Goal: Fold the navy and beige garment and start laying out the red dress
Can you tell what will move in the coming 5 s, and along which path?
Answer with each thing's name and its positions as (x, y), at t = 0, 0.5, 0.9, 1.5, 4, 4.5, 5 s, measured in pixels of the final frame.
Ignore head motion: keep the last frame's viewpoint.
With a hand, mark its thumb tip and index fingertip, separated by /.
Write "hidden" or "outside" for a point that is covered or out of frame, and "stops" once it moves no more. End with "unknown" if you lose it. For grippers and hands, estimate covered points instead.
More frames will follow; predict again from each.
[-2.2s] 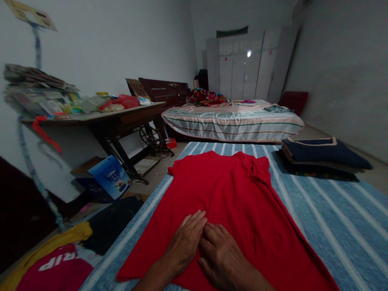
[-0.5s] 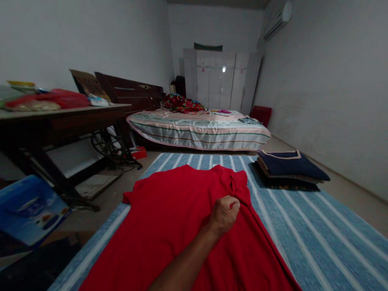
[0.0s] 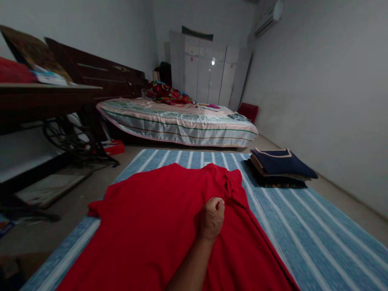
left hand: (220, 201)/(224, 204) (221, 202)/(226, 206) (221, 202)/(225, 207) (221, 200)/(226, 206) (230, 214)/(230, 210) stops

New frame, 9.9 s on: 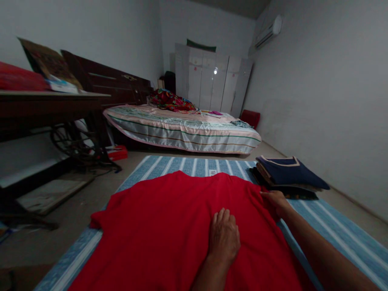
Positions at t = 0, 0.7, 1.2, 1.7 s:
right hand: (260, 192)/(262, 196) (274, 194)/(275, 198) (273, 201)/(273, 198) (280, 205)/(276, 201)

